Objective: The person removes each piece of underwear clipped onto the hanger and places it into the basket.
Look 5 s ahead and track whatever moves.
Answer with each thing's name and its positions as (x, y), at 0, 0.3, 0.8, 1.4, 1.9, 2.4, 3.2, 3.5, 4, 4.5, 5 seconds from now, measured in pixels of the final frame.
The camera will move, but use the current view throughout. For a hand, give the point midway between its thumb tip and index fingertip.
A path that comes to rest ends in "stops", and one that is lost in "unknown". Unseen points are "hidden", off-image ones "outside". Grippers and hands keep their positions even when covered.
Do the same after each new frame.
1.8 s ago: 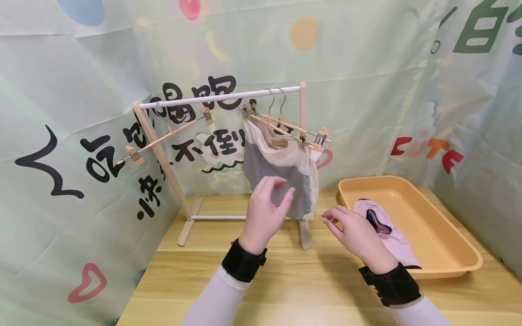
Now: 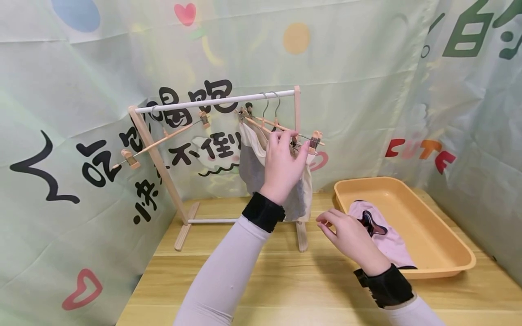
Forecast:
wooden clip hanger: (263, 129) (259, 128) (252, 128) (246, 128) (244, 129) (242, 129) (237, 130) (234, 130) (228, 128) (226, 132) (227, 144)
gray underwear with white waistband: (256, 170) (250, 171) (276, 196) (266, 197) (261, 198) (258, 194) (245, 192) (244, 186) (238, 176) (235, 181) (232, 194)
left hand: (307, 138) (298, 138) (283, 140) (266, 141) (259, 143) (256, 146) (239, 147) (235, 146) (227, 146) (221, 155) (217, 168)

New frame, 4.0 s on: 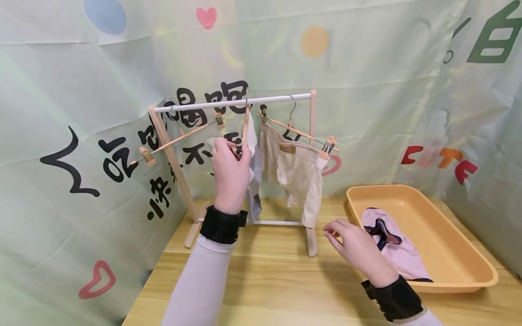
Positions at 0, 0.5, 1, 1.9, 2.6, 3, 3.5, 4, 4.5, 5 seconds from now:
wooden clip hanger: (245, 129) (243, 133) (244, 145) (242, 163) (247, 172) (258, 179) (270, 192) (279, 202) (288, 214) (294, 224)
gray underwear with white waistband: (255, 177) (252, 181) (248, 194) (246, 210) (247, 221) (255, 229) (271, 237) (275, 246) (283, 255) (289, 263)
left hand: (244, 146) (237, 155) (233, 168) (222, 193) (211, 201) (216, 203) (225, 210) (234, 214) (242, 220) (249, 225)
right hand: (330, 235) (330, 235) (329, 235) (329, 236) (329, 235) (330, 232) (338, 220) (352, 210) (360, 203) (355, 206)

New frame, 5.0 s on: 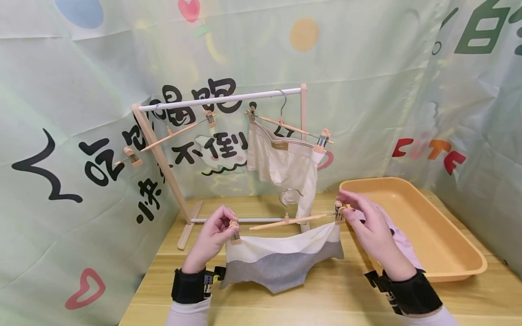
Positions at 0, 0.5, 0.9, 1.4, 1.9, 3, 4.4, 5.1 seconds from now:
wooden clip hanger: (287, 222) (287, 224) (286, 225) (285, 225) (285, 227) (279, 237) stops
gray underwear with white waistband: (282, 262) (282, 265) (282, 265) (282, 268) (284, 269) (286, 274) stops
left hand: (241, 224) (242, 226) (242, 226) (244, 228) (253, 227) (286, 239) stops
right hand: (347, 202) (341, 210) (340, 212) (340, 212) (339, 213) (329, 222) (325, 224) (325, 228)

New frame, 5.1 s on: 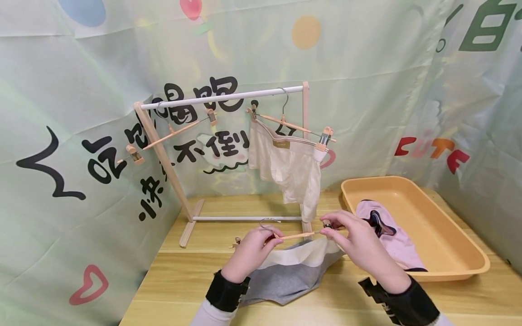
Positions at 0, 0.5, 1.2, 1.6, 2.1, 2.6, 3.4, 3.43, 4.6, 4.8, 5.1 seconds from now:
wooden clip hanger: (278, 238) (278, 239) (279, 240) (279, 240) (278, 239) (278, 239) (286, 244) (286, 244) (292, 249) (292, 249) (295, 245)
left hand: (287, 241) (287, 241) (288, 242) (288, 242) (287, 241) (287, 241) (293, 246) (293, 247) (298, 250) (299, 250) (292, 241)
right hand: (327, 227) (327, 228) (328, 229) (327, 229) (325, 227) (325, 224) (304, 242) (303, 243) (300, 253) (300, 252) (303, 247)

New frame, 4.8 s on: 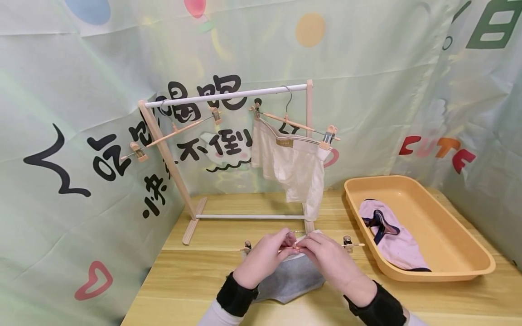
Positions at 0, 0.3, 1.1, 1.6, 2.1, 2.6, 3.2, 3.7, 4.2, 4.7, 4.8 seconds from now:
wooden clip hanger: (295, 247) (298, 244) (307, 232) stops
gray underwear with white waistband: (289, 275) (288, 274) (285, 263) (285, 263) (285, 262) (284, 262) (284, 262) (280, 270) stops
left hand: (301, 249) (295, 240) (261, 219) stops
right hand: (303, 250) (306, 246) (314, 235) stops

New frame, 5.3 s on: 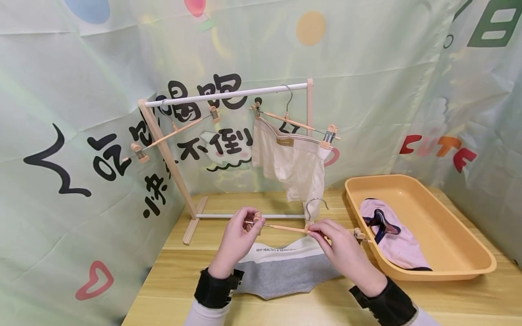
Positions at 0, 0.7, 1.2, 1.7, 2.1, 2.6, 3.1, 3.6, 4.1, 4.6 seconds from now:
wooden clip hanger: (307, 231) (307, 231) (307, 230) (305, 229) (301, 224) (292, 217) (278, 212) (271, 211) stops
gray underwear with white waistband: (282, 270) (282, 270) (282, 270) (282, 270) (282, 270) (282, 270) (282, 270) (282, 270) (282, 270) (267, 266)
left hand: (267, 218) (267, 221) (267, 221) (265, 219) (261, 215) (252, 211) (238, 207) (231, 205) stops
right hand: (313, 234) (314, 234) (314, 234) (314, 231) (309, 240) (294, 264) (299, 267) (303, 264) stops

